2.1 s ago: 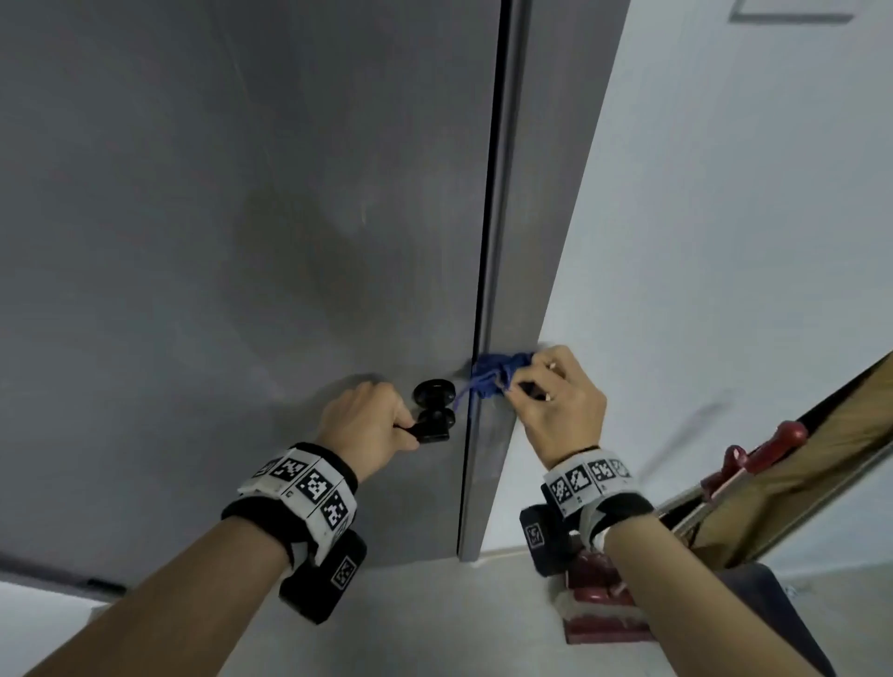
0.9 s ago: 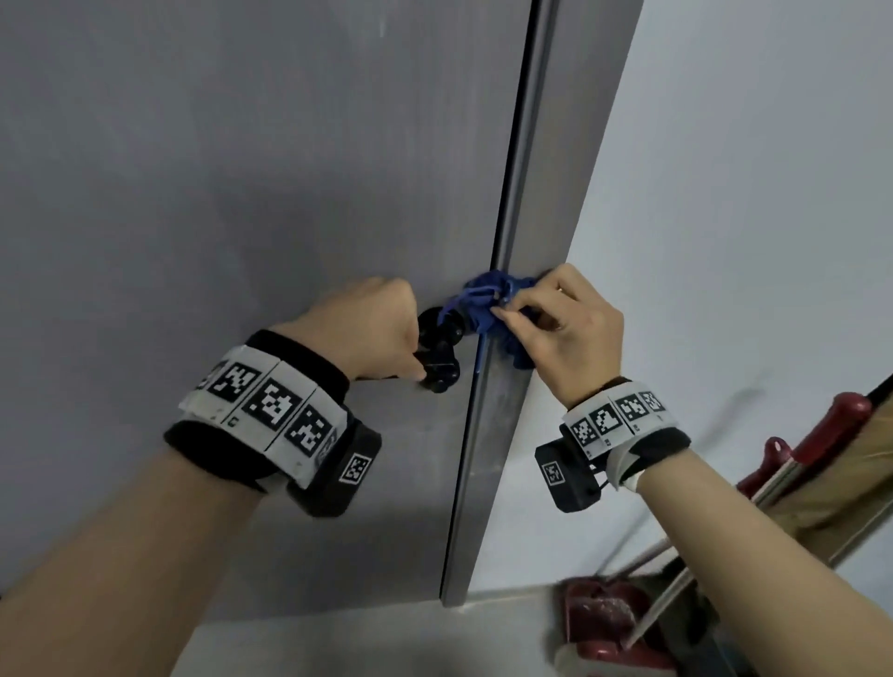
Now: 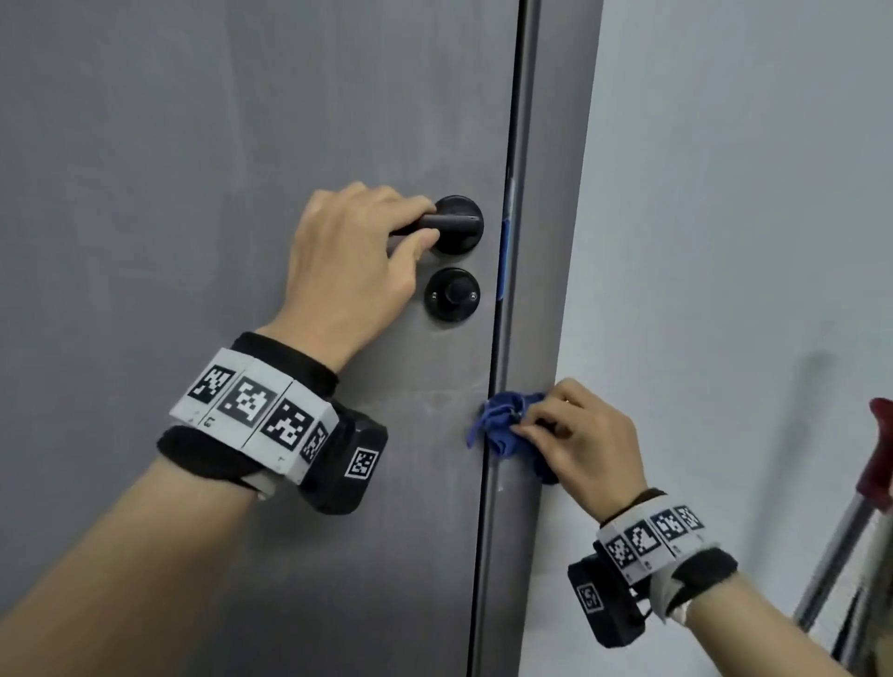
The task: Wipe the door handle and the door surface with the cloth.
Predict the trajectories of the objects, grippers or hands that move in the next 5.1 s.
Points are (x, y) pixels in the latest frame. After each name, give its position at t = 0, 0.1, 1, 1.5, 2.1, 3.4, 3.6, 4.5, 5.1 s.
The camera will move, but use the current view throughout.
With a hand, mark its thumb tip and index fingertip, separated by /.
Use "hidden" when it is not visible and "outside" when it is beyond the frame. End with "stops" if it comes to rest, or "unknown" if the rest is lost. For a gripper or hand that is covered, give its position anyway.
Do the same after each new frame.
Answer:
blue cloth: (508, 424) (509, 394) (495, 386) (468, 470) (437, 403) (286, 483) (435, 415) (409, 337) (537, 363)
left hand: (430, 229)/(433, 217) (432, 229)/(435, 215) (332, 375)/(329, 289) (322, 379)/(329, 299) (252, 393)/(250, 309) (141, 385)/(120, 299) (221, 340)/(195, 253) (371, 240)/(390, 215) (387, 250)/(374, 247)
right hand: (516, 428)/(528, 428) (516, 393)/(528, 394) (521, 391)/(515, 385) (480, 481)/(476, 481) (444, 404)/(446, 403) (317, 492)/(299, 493) (465, 425)/(448, 421) (440, 359)/(430, 319) (566, 356)/(543, 347)

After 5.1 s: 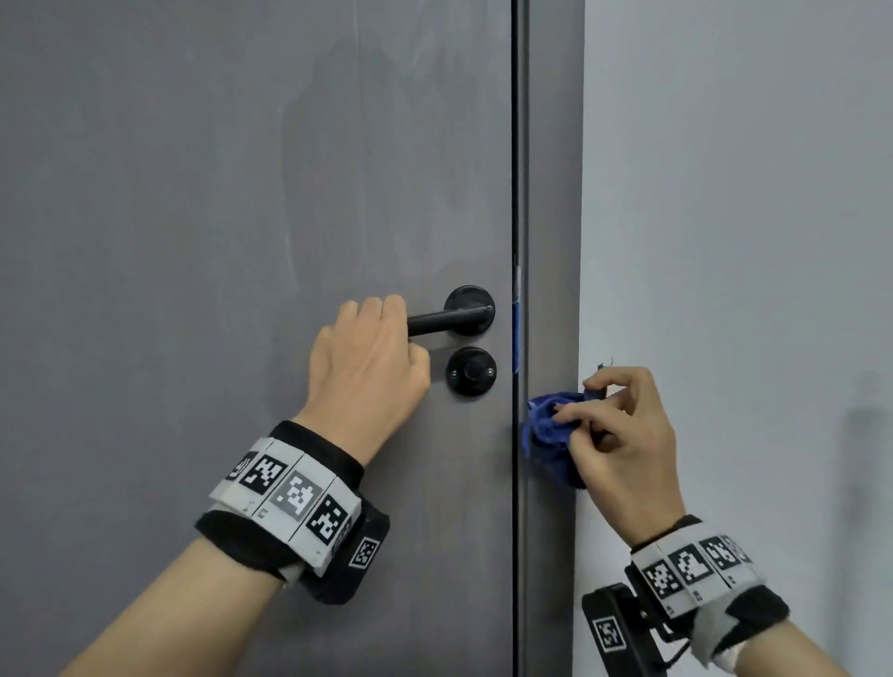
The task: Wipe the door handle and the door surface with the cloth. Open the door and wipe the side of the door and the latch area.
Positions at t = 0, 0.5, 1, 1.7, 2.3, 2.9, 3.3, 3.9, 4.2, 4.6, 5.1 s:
blue cloth: (554, 434) (561, 316) (625, 228) hidden hidden hidden hidden hidden hidden hidden hidden
gray door with black lever handles: (258, 335) (264, 250) (231, 155) outside hidden hidden hidden hidden hidden hidden hidden
left hand: (408, 341)/(397, 339) (426, 367)/(403, 365) (361, 363)/(363, 346) unknown
right hand: (583, 426)/(557, 419) (588, 315)/(563, 296) (656, 237)/(627, 193) unknown

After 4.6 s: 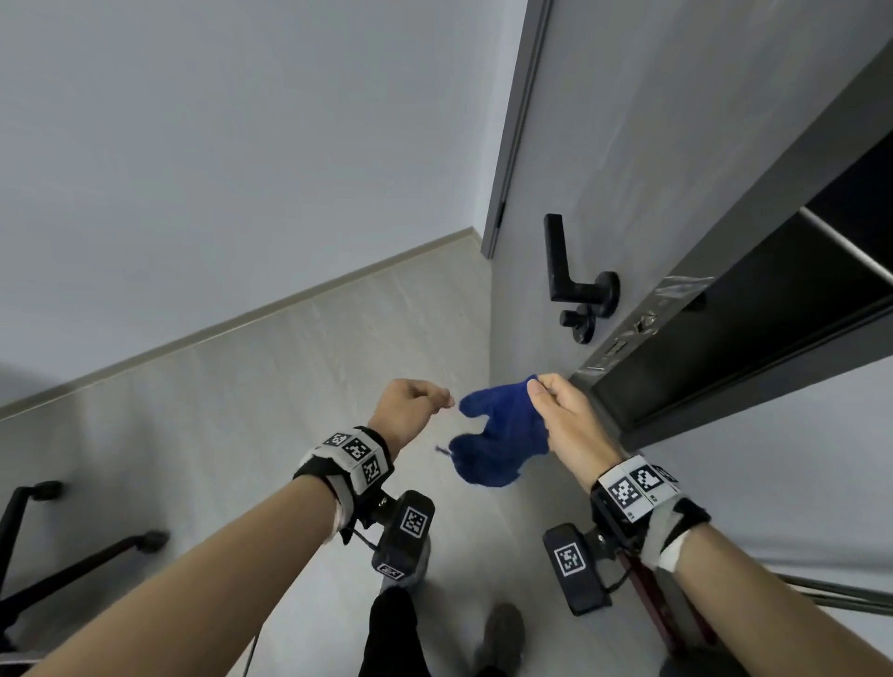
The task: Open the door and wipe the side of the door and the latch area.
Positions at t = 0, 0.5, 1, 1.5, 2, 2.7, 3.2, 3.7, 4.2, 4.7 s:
blue cloth: (501, 431) (520, 414) (517, 415) (546, 383) (571, 431) (598, 382) (629, 406) (731, 289) (662, 316) (663, 348)
gray door with black lever handles: (656, 174) (656, 174) (656, 174) (656, 174) (656, 174) (656, 174) (656, 174) (668, 134) (661, 149) (659, 166)
left hand: (442, 397)/(450, 407) (499, 390)/(495, 380) (474, 432)/(484, 402) (534, 349)/(528, 359) (526, 439)/(543, 430) (612, 389)/(602, 390) (598, 387)/(620, 385) (574, 310)/(595, 265) (577, 292)/(589, 282) (578, 290)/(592, 278)
right hand: (529, 381)/(521, 397) (562, 369)/(551, 383) (543, 437)/(528, 393) (587, 354)/(584, 381) (597, 459)/(581, 422) (640, 362)/(606, 366) (652, 406)/(650, 398) (722, 290)/(756, 287) (649, 314)/(676, 328) (652, 347)/(679, 352)

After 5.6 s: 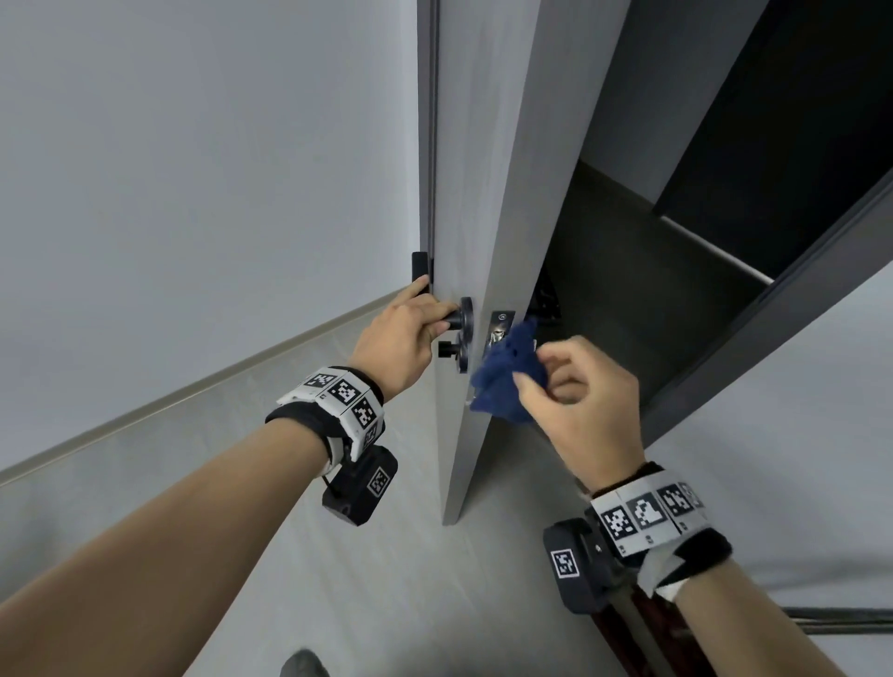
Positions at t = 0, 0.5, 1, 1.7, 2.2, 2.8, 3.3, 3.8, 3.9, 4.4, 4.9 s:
blue cloth: (505, 374) (504, 408) (506, 390) (496, 347) (492, 342) (503, 377) (498, 410) (458, 455) (447, 463) (431, 431) (423, 448)
gray door with black lever handles: (502, 223) (502, 236) (502, 245) (512, 251) (490, 281) (479, 387) (482, 380) (462, 406) (455, 409) (435, 434) (435, 434)
left hand: (439, 319)/(455, 308) (450, 321)/(461, 314) (435, 326)/(444, 279) (441, 330)/(441, 334) (434, 327)/(426, 334) (467, 325)/(462, 310) (463, 320)/(461, 303) (441, 327)/(431, 312) (433, 326)/(423, 312) (399, 366)/(400, 336) (408, 420)/(422, 426)
right hand: (519, 378)/(531, 364) (514, 424)/(515, 417) (521, 398)/(530, 391) (508, 353)/(517, 364) (508, 341)/(516, 347) (516, 379)/(517, 377) (511, 406)/(504, 400) (464, 455)/(459, 454) (452, 465)/(450, 467) (442, 430)/(434, 422) (426, 445)/(422, 436)

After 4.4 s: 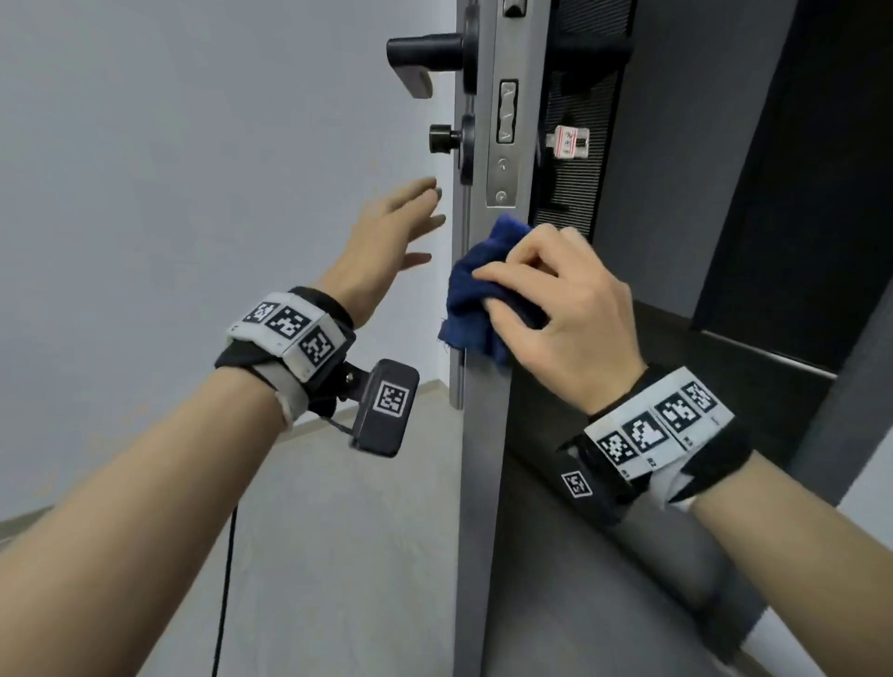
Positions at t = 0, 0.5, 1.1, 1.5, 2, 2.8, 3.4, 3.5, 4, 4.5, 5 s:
blue cloth: (480, 295) (463, 368) (488, 523) (521, 433) (468, 420) (345, 219) (301, 232) (286, 238) (272, 224) (311, 222) (321, 181)
gray door with black lever handles: (491, 335) (491, 335) (503, 390) (518, 363) (443, 307) (348, 197) (389, 189) (391, 187) (378, 186) (359, 180) (353, 170)
left hand: (430, 197)/(433, 184) (437, 360)/(459, 373) (490, 365)/(469, 319) (568, 313)/(517, 247) (458, 315)/(438, 283) (289, 307)/(285, 281) (285, 305)/(283, 272) (283, 304)/(282, 271) (259, 302)/(258, 273) (235, 305)/(236, 274) (219, 303)/(223, 274)
right hand: (500, 289)/(486, 274) (469, 355)/(463, 346) (500, 518)/(490, 510) (535, 428)/(531, 425) (492, 418)/(483, 407) (368, 204)/(378, 209) (308, 238)/(308, 209) (293, 251)/(290, 229) (265, 245)/(271, 224) (308, 224)/(311, 214) (322, 179)/(325, 172)

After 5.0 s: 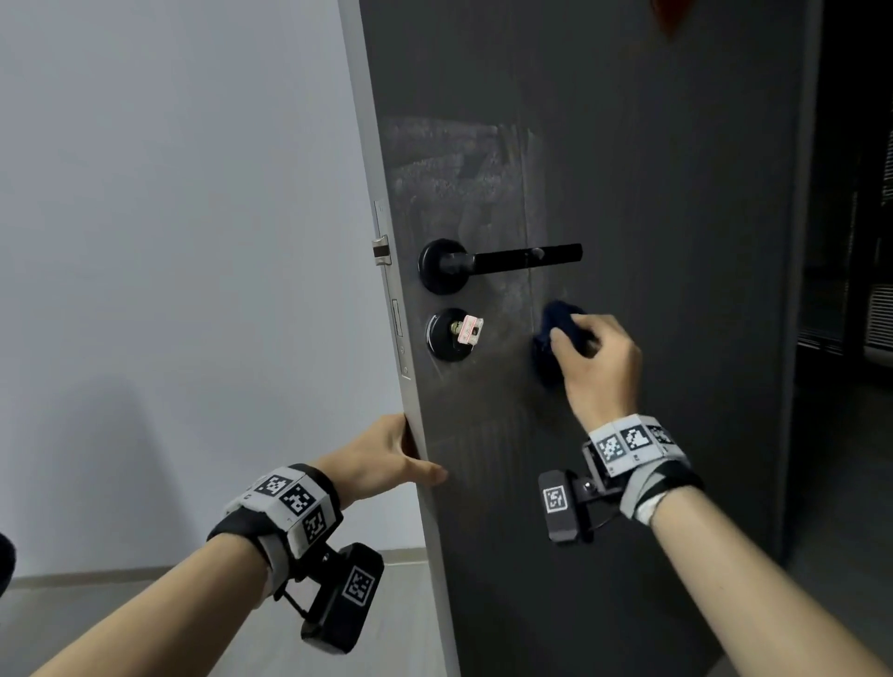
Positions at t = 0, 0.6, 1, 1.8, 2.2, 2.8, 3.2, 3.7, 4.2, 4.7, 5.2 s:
blue cloth: (557, 338) (552, 298) (463, 337) (429, 381) (442, 318) (453, 311) (443, 384) (411, 397) (401, 318) (420, 401) (387, 341)
gray door with black lever handles: (593, 335) (590, 323) (578, 292) (563, 310) (564, 287) (562, 278) (560, 276) (516, 283) (566, 270) (542, 286) (550, 310)
left hand: (444, 473)/(452, 438) (424, 454)/(431, 419) (415, 451)/(420, 419) (416, 416)/(407, 387) (405, 417)/(405, 388) (405, 413)/(406, 387) (397, 408)/(402, 382) (416, 392)/(420, 364) (389, 315)/(396, 298) (407, 419)/(415, 412) (376, 347)/(374, 352)
right hand: (558, 337)/(562, 328) (551, 300)/(551, 290) (459, 349)/(456, 332) (427, 382)/(428, 378) (441, 315)/(439, 297) (446, 329)/(440, 300) (455, 391)/(433, 372) (417, 400)/(414, 376) (488, 278)/(488, 254) (474, 284)/(470, 277) (489, 284)/(486, 274)

